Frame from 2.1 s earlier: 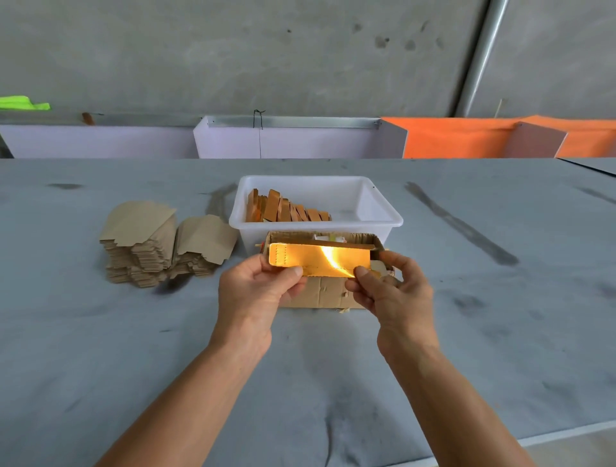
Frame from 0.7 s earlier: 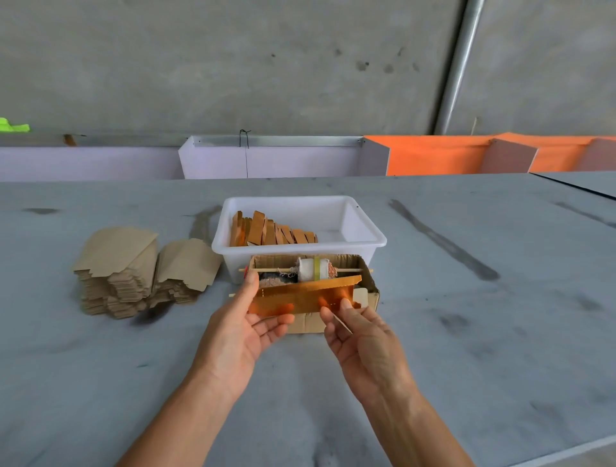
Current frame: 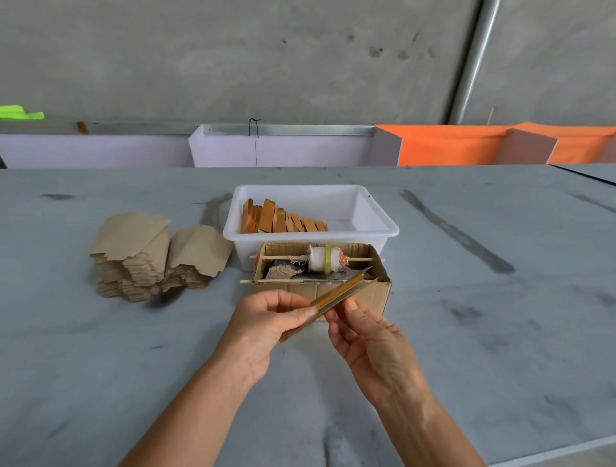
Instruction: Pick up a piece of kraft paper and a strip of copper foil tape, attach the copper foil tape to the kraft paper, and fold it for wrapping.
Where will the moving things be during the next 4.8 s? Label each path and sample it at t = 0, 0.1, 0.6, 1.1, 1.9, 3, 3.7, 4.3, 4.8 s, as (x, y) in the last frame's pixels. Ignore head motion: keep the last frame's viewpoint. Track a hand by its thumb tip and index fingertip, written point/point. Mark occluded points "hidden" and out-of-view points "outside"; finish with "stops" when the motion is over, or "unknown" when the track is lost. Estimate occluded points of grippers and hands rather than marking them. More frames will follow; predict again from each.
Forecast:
gold foil-covered kraft paper sleeve: (324, 303) (325, 304) (324, 301) (337, 301) (318, 307) (320, 290) (306, 300) stops
left hand: (317, 314)/(310, 308) (318, 317)/(313, 308) (319, 322)/(313, 298) (341, 326)/(333, 305) (309, 313)/(303, 311) (318, 301)/(311, 298) (302, 307)/(298, 306) stops
right hand: (340, 305)/(331, 298) (339, 307)/(328, 301) (334, 317)/(324, 313) (330, 310)/(344, 322) (328, 312)/(335, 313) (344, 293)/(342, 308) (342, 254)/(344, 262) (320, 275)/(339, 262) (325, 272)/(342, 255)

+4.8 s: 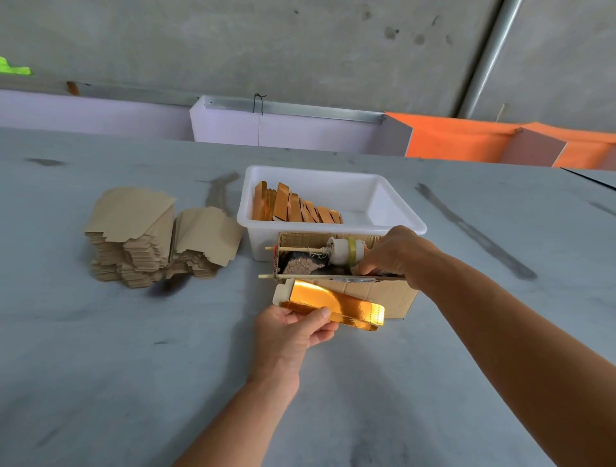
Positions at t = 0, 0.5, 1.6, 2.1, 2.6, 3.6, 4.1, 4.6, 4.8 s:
right hand: (349, 269)/(368, 252) (346, 270)/(365, 257) (362, 266)/(370, 251) (357, 283)/(370, 270) (353, 291)/(371, 285) (346, 318)/(364, 312) (339, 326)/(344, 314) (334, 327)/(337, 315) (332, 330)/(335, 315)

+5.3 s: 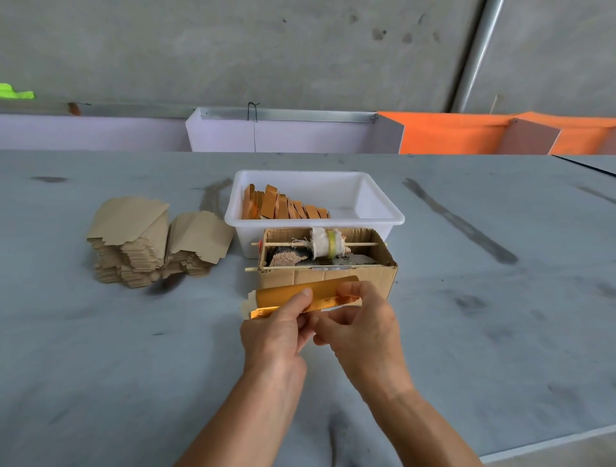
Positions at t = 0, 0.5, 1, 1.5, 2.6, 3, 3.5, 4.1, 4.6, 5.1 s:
gold foil-covered kraft paper sleeve: (304, 296) (309, 289) (317, 297) (322, 301) (322, 269) (296, 219) (274, 184) (274, 196) stops
left hand: (312, 291)/(299, 293) (312, 282)/(299, 287) (321, 290)/(302, 298) (330, 297)/(314, 299) (304, 276)/(299, 274) (281, 231)/(279, 227) (266, 196)/(261, 189) (257, 207)/(265, 208) (263, 213)/(266, 211) (258, 209)/(266, 214)
right hand: (311, 315)/(330, 291) (312, 311)/(333, 300) (320, 311)/(332, 308) (327, 306)/(329, 312) (319, 258)/(323, 256) (297, 226)/(297, 229) (279, 195)/(283, 190) (286, 208)/(282, 208) (284, 216)/(283, 212) (290, 205)/(279, 209)

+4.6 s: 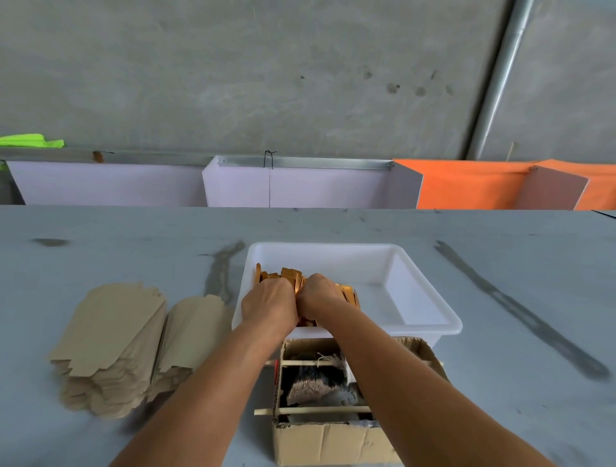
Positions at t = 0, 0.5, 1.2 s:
right hand: (304, 305)/(305, 304) (312, 291)/(299, 294) (304, 286)/(288, 285)

